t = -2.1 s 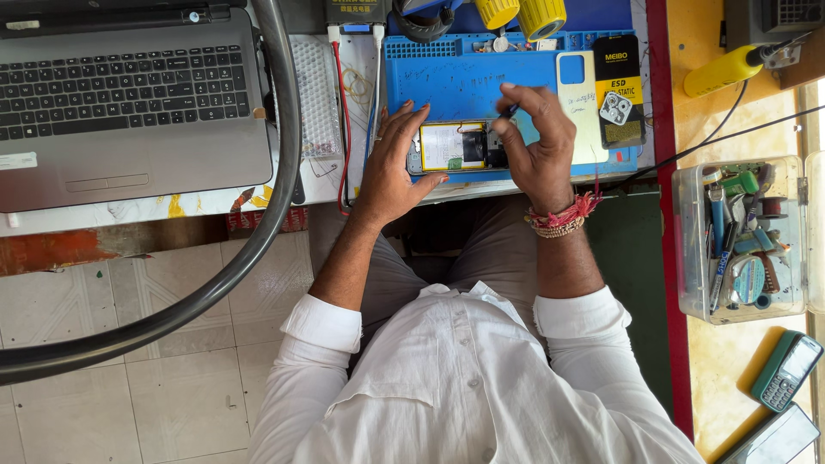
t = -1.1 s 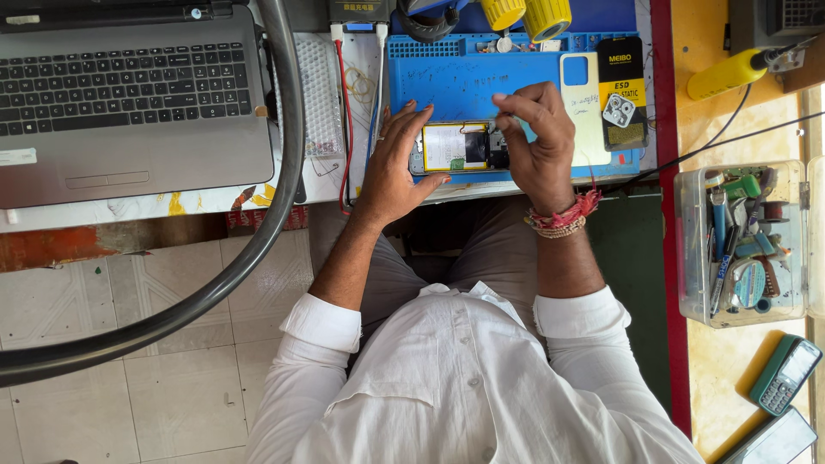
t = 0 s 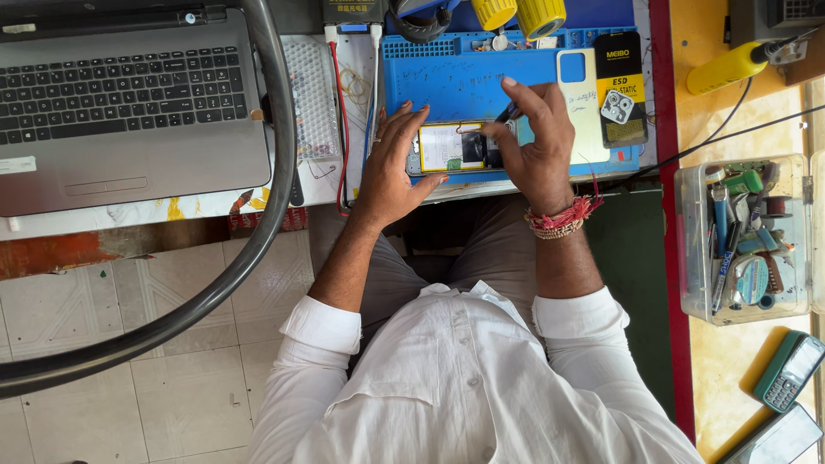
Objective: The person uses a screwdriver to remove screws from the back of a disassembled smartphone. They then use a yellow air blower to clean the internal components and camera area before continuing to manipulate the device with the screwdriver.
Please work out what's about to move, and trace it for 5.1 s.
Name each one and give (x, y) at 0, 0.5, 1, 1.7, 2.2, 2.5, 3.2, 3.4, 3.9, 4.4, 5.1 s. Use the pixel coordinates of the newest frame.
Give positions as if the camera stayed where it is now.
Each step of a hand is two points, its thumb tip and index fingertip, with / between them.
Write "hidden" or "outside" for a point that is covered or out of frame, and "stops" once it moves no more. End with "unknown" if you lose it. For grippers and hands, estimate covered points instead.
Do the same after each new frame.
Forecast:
blue and black screwdriver: (507, 113) (551, 107) (576, 100) (557, 119) (513, 136) (503, 144) (503, 138) (538, 114) (552, 108) (515, 118) (503, 124)
left hand: (447, 178)/(427, 111) (450, 176)/(429, 112) (506, 107)/(506, 105) (491, 154)/(495, 146) (474, 162)/(476, 155) (439, 209)/(435, 195) (406, 259)/(402, 245) (409, 261)/(405, 247) (409, 261)/(407, 250) stops
right hand: (488, 123)/(505, 80) (546, 111)/(584, 71) (574, 100)/(629, 73) (545, 116)/(585, 83) (514, 142)/(506, 105) (510, 132)/(492, 105) (508, 140)/(504, 118) (533, 114)/(536, 92) (545, 106)/(546, 92) (513, 119)/(508, 94) (514, 115)/(508, 107)

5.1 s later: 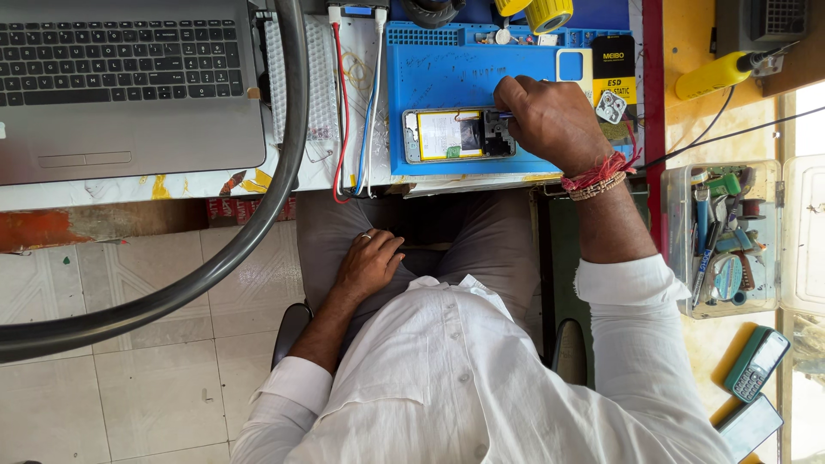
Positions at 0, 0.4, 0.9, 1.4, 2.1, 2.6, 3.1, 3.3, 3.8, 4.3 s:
disassembled smartphone: (459, 134) (459, 134) (459, 134) (459, 134) (459, 134) (443, 140) (406, 129) (404, 130) (408, 134) (409, 136)
blue and black screwdriver: (503, 117) (525, 111) (567, 79) (533, 98) (540, 146) (520, 126) (472, 131) (484, 133) stops
left hand: (402, 257)/(401, 241) (402, 258)/(401, 242) (401, 258)/(400, 242) (400, 258)/(398, 245) (449, 186)/(440, 123) (434, 176)/(425, 120) (407, 163)/(374, 125) (406, 165)/(374, 127) (408, 168)/(375, 130) (407, 171)/(375, 133)
right hand: (513, 110)/(508, 100) (519, 107)/(529, 89) (560, 83)/(570, 73) (518, 102)/(524, 93) (550, 146)/(544, 114) (529, 135)/(529, 110) (466, 150)/(475, 116) (476, 161)/(489, 100) (518, 145)/(527, 68) (517, 146)/(527, 64)

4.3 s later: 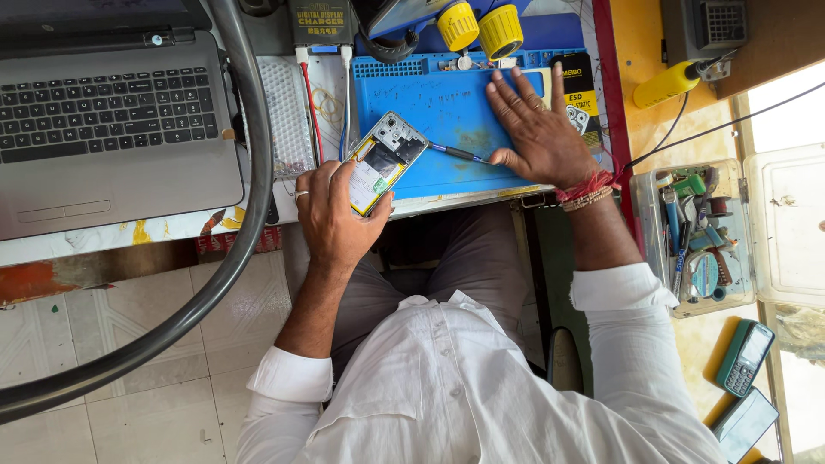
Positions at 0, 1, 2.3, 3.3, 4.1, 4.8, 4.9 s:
disassembled smartphone: (383, 162) (390, 168) (436, 167) (461, 135) (433, 131) (411, 135) (412, 150)
blue and black screwdriver: (458, 153) (455, 152) (549, 110) stops
left hand: (386, 195)/(351, 161) (391, 202)/(357, 172) (443, 213)/(406, 173) (455, 181)/(428, 113) (422, 135)/(414, 101) (413, 134)/(386, 84) (413, 137)/(390, 81)
right hand: (489, 162)/(492, 83) (465, 157)/(472, 153) (456, 170)/(450, 157) (497, 153)/(489, 134) (459, 157)/(477, 152) (453, 172)/(464, 159) (444, 186)/(456, 172)

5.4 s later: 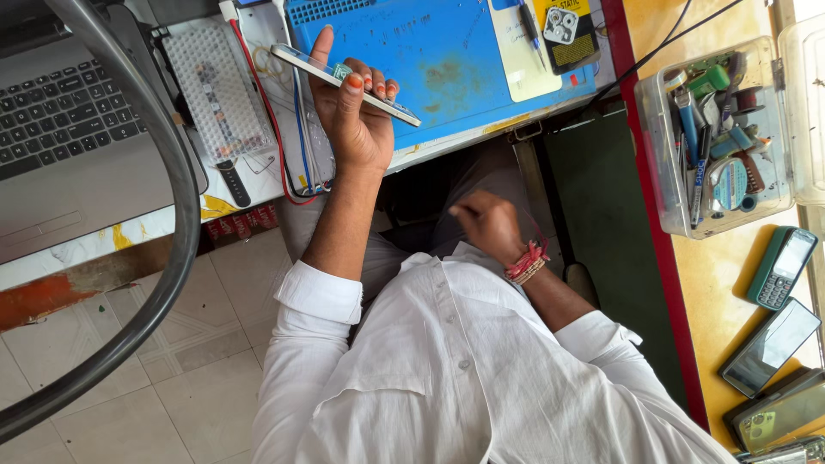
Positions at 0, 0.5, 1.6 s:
right hand: (452, 207)/(457, 203) (503, 148)/(509, 140) (620, 275)/(609, 247)

